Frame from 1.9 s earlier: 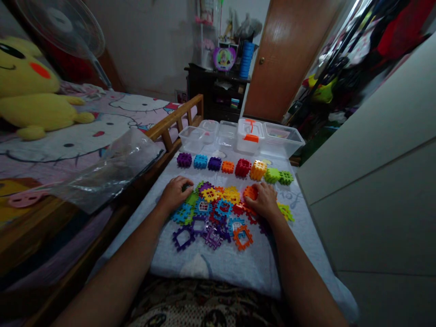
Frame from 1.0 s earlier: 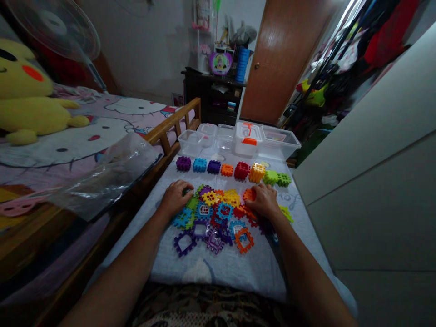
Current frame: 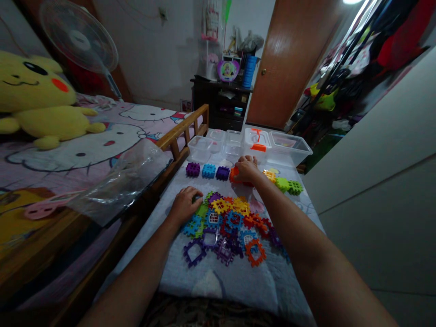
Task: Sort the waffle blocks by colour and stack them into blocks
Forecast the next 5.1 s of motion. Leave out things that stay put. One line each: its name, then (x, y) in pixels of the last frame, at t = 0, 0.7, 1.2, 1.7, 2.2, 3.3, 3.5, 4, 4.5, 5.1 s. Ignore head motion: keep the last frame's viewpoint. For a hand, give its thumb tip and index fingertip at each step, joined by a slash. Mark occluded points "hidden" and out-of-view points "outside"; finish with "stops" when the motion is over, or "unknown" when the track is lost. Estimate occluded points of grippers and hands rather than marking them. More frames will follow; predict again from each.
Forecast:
yellow square waffle tile: (240, 206) (240, 206) (240, 206) (246, 207) (259, 204) stops
right hand: (234, 180)/(236, 170) (243, 178)/(242, 167) (252, 215)/(242, 204) (251, 217)/(244, 204) (261, 202)/(260, 194) (267, 198)/(263, 197) (269, 200)/(264, 199) (270, 213)/(260, 202) (265, 212)/(258, 202) (259, 212)/(261, 203)

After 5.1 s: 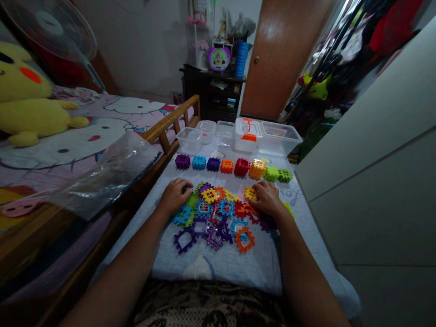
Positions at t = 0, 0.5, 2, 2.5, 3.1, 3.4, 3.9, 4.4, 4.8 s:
yellow square waffle tile: (251, 193) (252, 192) (260, 162) stops
light blue open-frame tile: (227, 208) (227, 208) (227, 208) (226, 208) (244, 189) (247, 189) (247, 189) (243, 191) (243, 191)
left hand: (192, 189)/(193, 189) (192, 189)/(192, 189) (191, 190)/(192, 189) (190, 189)/(193, 189) (193, 185)/(193, 187) (191, 181)/(193, 183) (188, 177)/(191, 175) (194, 193)/(196, 189) (210, 203)/(210, 190)
right hand: (249, 200)/(252, 191) (250, 198)/(252, 189) (250, 191)/(248, 184) (228, 217)/(227, 204) (249, 188)/(245, 183) (253, 187)/(249, 184) (246, 190)/(246, 184) (245, 193)/(242, 191) (245, 193)/(242, 192)

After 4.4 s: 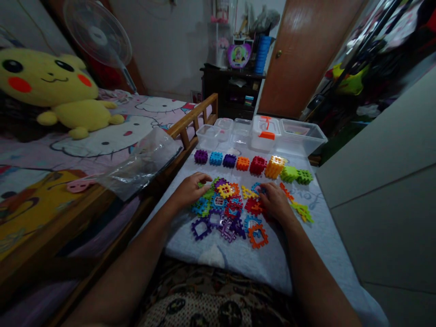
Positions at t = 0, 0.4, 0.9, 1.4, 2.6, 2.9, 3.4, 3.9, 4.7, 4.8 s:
yellow perforated waffle tile: (225, 190) (225, 189) (213, 185) stops
light blue open-frame tile: (258, 189) (258, 188) (257, 189) (257, 190) (252, 193) (250, 193) (251, 192) (251, 193) (242, 181) (232, 168)
light blue window tile: (219, 202) (219, 202) (219, 202) (220, 200) (249, 192) (247, 194) (250, 192) (250, 192) (242, 179) (232, 166)
left hand: (211, 186)/(213, 183) (225, 197)/(226, 185) (211, 191)/(211, 183) (218, 204)/(221, 193) (243, 190)/(247, 188) (242, 199)/(247, 193) (246, 198)/(254, 188) (247, 199)/(256, 190) (238, 186)/(248, 174) (229, 175)/(237, 163)
right hand: (260, 191)/(257, 189) (260, 191)/(257, 190) (260, 192)/(258, 189) (260, 196)/(257, 187) (258, 192)/(255, 183) (259, 193)/(256, 183) (255, 200)/(255, 181) (256, 199)/(255, 181) stops

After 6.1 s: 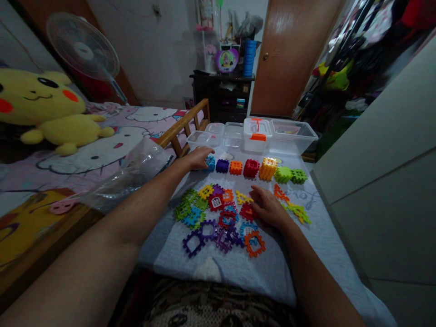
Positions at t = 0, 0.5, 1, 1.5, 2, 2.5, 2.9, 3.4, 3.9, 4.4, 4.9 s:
yellow perforated waffle tile: (206, 192) (206, 192) (208, 192) (233, 199) (245, 204) (244, 202) (242, 197) stops
orange open-frame tile: (255, 243) (255, 243) (255, 243) (255, 243) (255, 243) (252, 232) (250, 223) (247, 220) stops
red square waffle tile: (247, 212) (247, 212) (247, 212) (247, 212) (247, 212) (247, 212) (247, 212) (247, 212) (256, 206) (262, 201) (256, 205)
left hand: (206, 166)/(213, 154) (200, 197)/(200, 185) (209, 201)/(211, 188) (232, 207)/(237, 194) (242, 212)/(249, 199) (259, 257)/(261, 246) (253, 236)/(256, 234) (242, 221)/(247, 221) (203, 195)/(205, 192) (201, 196)/(202, 194) (200, 197)/(201, 194)
right hand: (252, 202)/(248, 188) (252, 202)/(249, 190) (252, 202)/(248, 191) (257, 200)/(251, 190) (255, 203)/(250, 185) (250, 209)/(245, 193) (257, 199)/(252, 192) (263, 196)/(258, 190) (255, 207)/(250, 198) (258, 204)/(259, 201) (257, 202)/(259, 202)

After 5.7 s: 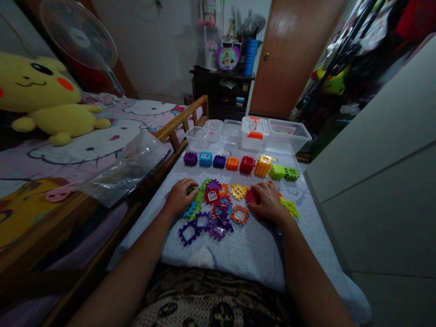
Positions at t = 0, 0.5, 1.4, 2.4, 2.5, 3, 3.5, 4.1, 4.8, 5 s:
red square waffle tile: (251, 195) (250, 194) (247, 196) (240, 202) (243, 199) (250, 198) (250, 199) (250, 195) (252, 160) (251, 161)
red window tile: (212, 195) (212, 195) (212, 190) (233, 202) (237, 199) (247, 196) (248, 197) (250, 194) (251, 157) (250, 158)
left hand: (196, 190)/(198, 188) (200, 190)/(201, 184) (207, 194)/(210, 193) (194, 187)/(193, 185) (197, 188)/(196, 185) (201, 182)/(201, 179) (198, 180)/(198, 179) stops
right hand: (249, 202)/(250, 191) (249, 200)/(249, 189) (248, 197)/(246, 188) (235, 209)/(234, 198) (239, 206)/(239, 193) (249, 203)/(250, 192) (248, 204)/(248, 192) (248, 200)/(247, 189) (249, 164)/(250, 156) (249, 164)/(250, 157)

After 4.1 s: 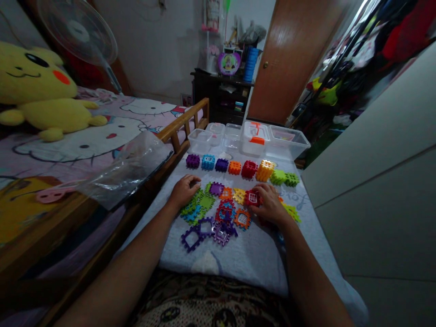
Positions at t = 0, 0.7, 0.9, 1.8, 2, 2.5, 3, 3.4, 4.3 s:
yellow perforated waffle tile: (238, 195) (238, 195) (238, 195) (239, 194) (241, 194) (278, 170) (269, 163) stops
red square waffle tile: (254, 200) (254, 165) stops
red window tile: (253, 198) (254, 162) stops
left hand: (201, 184)/(201, 183) (200, 184)/(200, 183) (200, 185)/(200, 184) (199, 185)/(200, 183) (199, 185)/(200, 183) (200, 185)/(200, 183) (200, 185)/(200, 183) (200, 185)/(200, 184) (215, 197)/(217, 188)
right hand: (251, 204)/(250, 193) (252, 168)/(252, 160) (251, 169)/(252, 161) (240, 202)/(242, 194) (244, 201)/(242, 192) (275, 177)/(275, 166) (269, 169)/(266, 161) (268, 172)/(266, 161) (254, 201)/(247, 200)

